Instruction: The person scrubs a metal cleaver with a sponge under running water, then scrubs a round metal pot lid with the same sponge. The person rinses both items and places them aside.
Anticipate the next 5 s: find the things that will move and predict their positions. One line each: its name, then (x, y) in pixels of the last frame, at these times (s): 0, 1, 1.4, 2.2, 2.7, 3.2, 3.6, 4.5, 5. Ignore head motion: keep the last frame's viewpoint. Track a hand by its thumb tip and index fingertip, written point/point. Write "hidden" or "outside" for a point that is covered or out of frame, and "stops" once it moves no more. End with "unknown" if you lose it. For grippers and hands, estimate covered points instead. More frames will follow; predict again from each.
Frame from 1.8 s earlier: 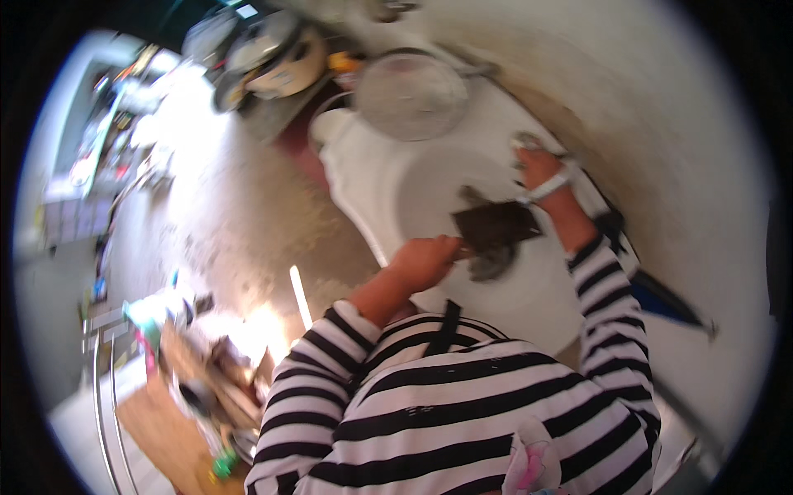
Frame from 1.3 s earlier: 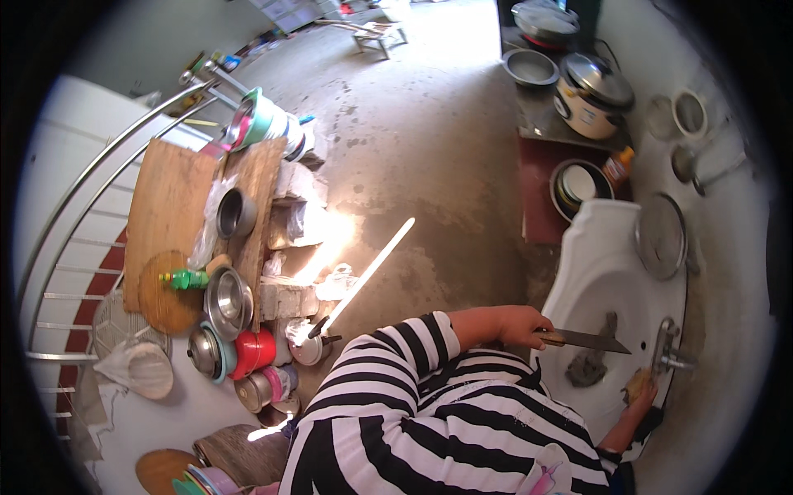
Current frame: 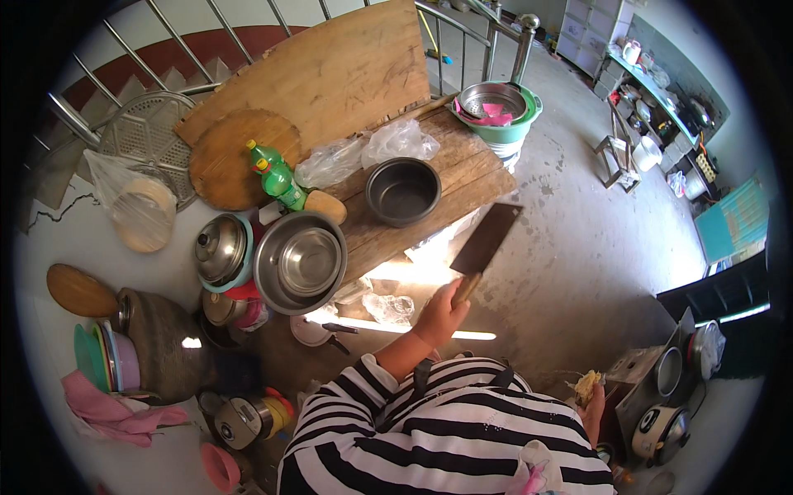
metal cleaver with wooden handle: (483, 245) (440, 143) stops
worn yellow sponge: (587, 385) (571, 338) (576, 313) (574, 283) (581, 291) (577, 274) (515, 215) (593, 231) (574, 220)
crumpled translucent white plastic bag: (400, 142) (400, 142) (400, 142) (333, 159) (340, 151) (348, 150) stops
left hand: (465, 304)/(458, 279) (463, 168)/(446, 153) (438, 159)/(436, 133) (331, 163)/(315, 165) (335, 155)/(328, 153) (372, 167)/(363, 159) (477, 205)/(475, 207) (489, 215)/(491, 218) (332, 311)/(334, 307)
right hand: (594, 383)/(590, 377) (581, 336)/(575, 334) (584, 308)/(576, 309) (582, 280)/(575, 280) (578, 301)/(584, 289) (575, 280)/(579, 270) (519, 212)/(516, 208) (606, 225)/(598, 217) (582, 212)/(575, 208)

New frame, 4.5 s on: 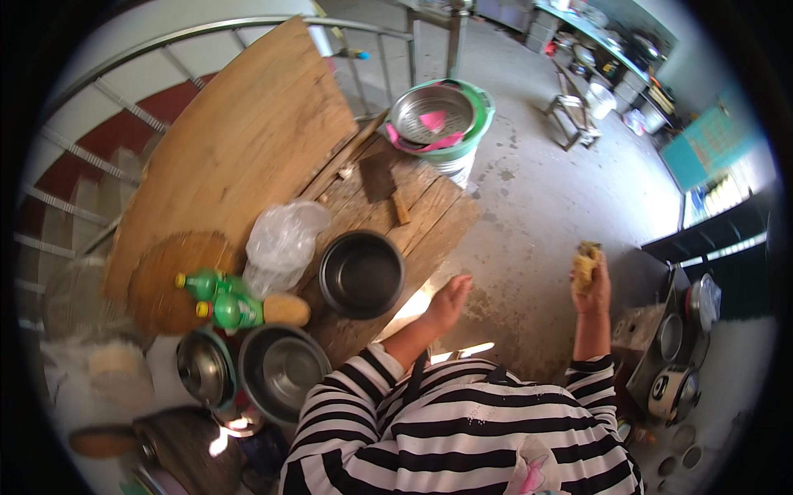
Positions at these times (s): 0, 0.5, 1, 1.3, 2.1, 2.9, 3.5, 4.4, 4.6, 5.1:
worn yellow sponge: (584, 267) (561, 255) (535, 271) (507, 274) (333, 390) (484, 427) (441, 451) (374, 478) outside outside
round metal pot lid with cream knob: hidden hidden (221, 402) (221, 402) (221, 402) (221, 402) (224, 394) (245, 459) (281, 475) outside
left hand: (467, 287)/(468, 280) (338, 416)/(337, 409) (355, 422)/(354, 415) (351, 427)/(352, 420) (311, 480)/(311, 474) (225, 410)/(218, 409) (227, 395)/(220, 390) (252, 466)/(240, 456) (285, 478)/(279, 473) outside
right hand: (597, 259)/(587, 248) (568, 245)/(559, 240) (532, 258)/(533, 258) (509, 263)/(502, 260) (322, 383)/(321, 376) (469, 403)/(478, 395) (449, 454)/(460, 446) (371, 468)/(373, 458) outside/(345, 479) outside

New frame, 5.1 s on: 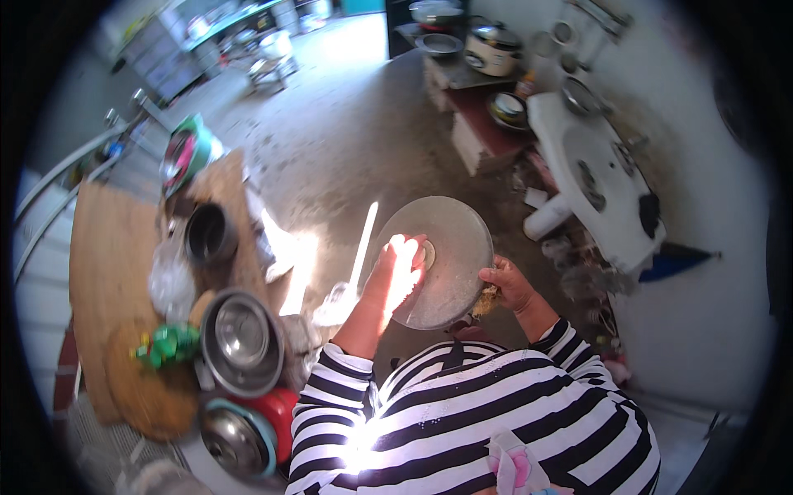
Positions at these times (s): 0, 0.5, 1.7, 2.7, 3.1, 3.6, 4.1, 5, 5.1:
worn yellow sponge: (486, 298) (595, 228) (606, 170) (579, 165) (582, 162) (566, 157) (594, 171) (583, 135) (587, 131)
round metal pot lid with cream knob: (430, 261) (566, 176) (566, 170) (576, 178) (577, 178) (575, 179) (578, 176) (578, 153) (578, 153)
left hand: (424, 266)/(422, 236) (523, 169)/(527, 169) (552, 152)/(550, 158) (563, 164)/(559, 164) (564, 164)/(559, 164) (563, 166)/(557, 166) (567, 164)/(561, 165) (573, 158)/(569, 156) (573, 159)/(569, 156)
right hand: (480, 271)/(468, 261) (605, 208)/(592, 197) (606, 165)/(605, 165) (577, 166)/(579, 163) (578, 162)/(579, 164) (568, 158)/(568, 159) (593, 168)/(595, 167) (584, 140)/(585, 133) (588, 137)/(590, 131)

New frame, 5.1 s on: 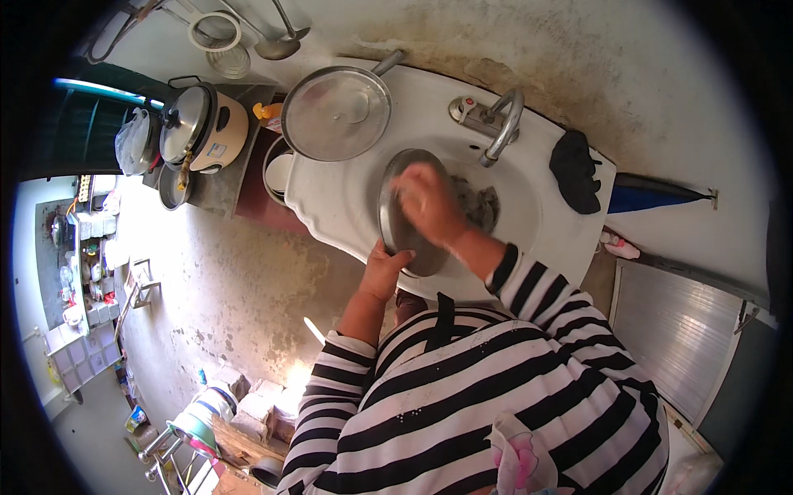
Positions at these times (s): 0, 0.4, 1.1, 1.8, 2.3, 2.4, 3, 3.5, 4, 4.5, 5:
worn yellow sponge: (399, 187) (373, 216) (406, 147) (375, 201) (366, 222) (385, 183) (377, 192) (376, 201) (397, 205) (432, 227) (446, 246)
round metal pot lid with cream knob: (415, 213) (412, 214) (417, 218) (401, 226) (415, 232) (415, 231) (423, 232) (425, 234) (421, 235) (415, 236) (409, 229)
left hand: (414, 253)/(407, 233) (411, 255)/(405, 235) (417, 265)/(406, 241) (387, 260)/(375, 232) (385, 270)/(380, 254) (386, 266)/(382, 252) (392, 263)/(388, 254) (393, 264)/(390, 252) (387, 263)/(386, 252) (379, 263)/(377, 252) (373, 263)/(369, 254)
right hand: (408, 195)/(402, 180) (378, 217)/(373, 204) (401, 151)/(403, 142) (378, 206)/(374, 191) (371, 223)/(370, 215) (384, 187)/(385, 179) (373, 211)/(370, 199) (374, 213)/(372, 205) (406, 210)/(400, 193) (437, 237)/(431, 217) (452, 250)/(438, 232)

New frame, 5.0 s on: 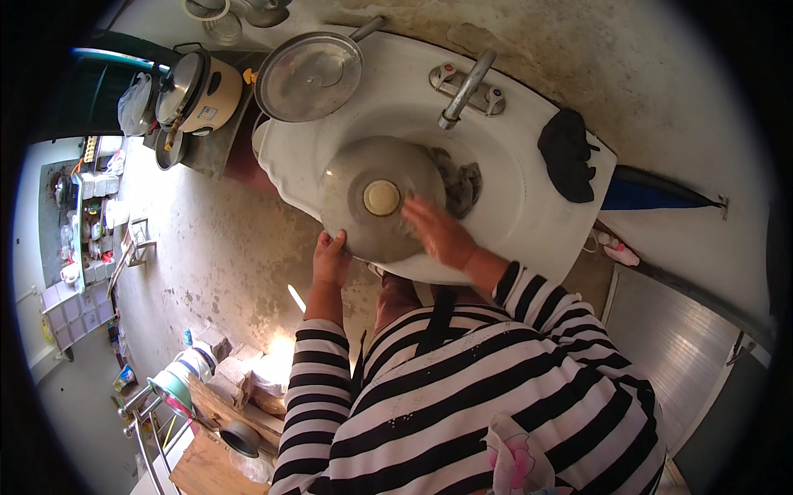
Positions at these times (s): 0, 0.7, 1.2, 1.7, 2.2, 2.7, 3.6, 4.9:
worn yellow sponge: (415, 219) (443, 157) (426, 94) (416, 166) (415, 144) (398, 150) (393, 141) (411, 217)
right hand: (422, 224)/(407, 203) (446, 155)/(445, 134) (427, 99)/(426, 85) (418, 181)/(406, 160) (417, 161)/(412, 141) (404, 161)/(393, 144) (392, 147)/(387, 134) (423, 225)/(407, 202)

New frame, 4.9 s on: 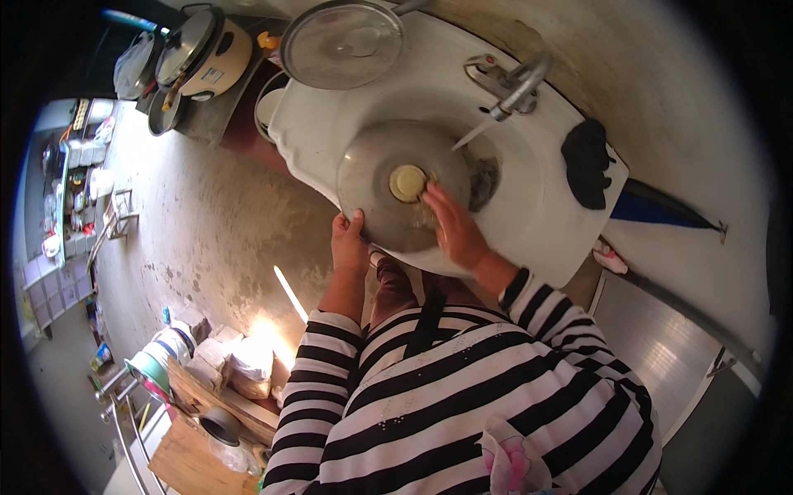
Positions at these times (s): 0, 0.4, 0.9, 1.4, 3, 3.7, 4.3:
worn yellow sponge: (430, 205) (410, 194) (391, 158) (414, 133) (439, 201) (465, 171) (457, 158)
round metal pot lid with cream knob: (405, 186) (394, 174) (389, 170) (395, 172) (422, 180) stops
left hand: (357, 210)/(356, 207) (352, 208)/(351, 208) (355, 208)/(351, 210) (358, 206)/(354, 209) (399, 198)/(399, 171) stops
right hand: (441, 214)/(429, 189) (417, 201)/(411, 177) (397, 164)/(392, 148) (405, 143)/(409, 124) (444, 212)/(441, 189) (464, 183)/(465, 163) (462, 173)/(458, 151)

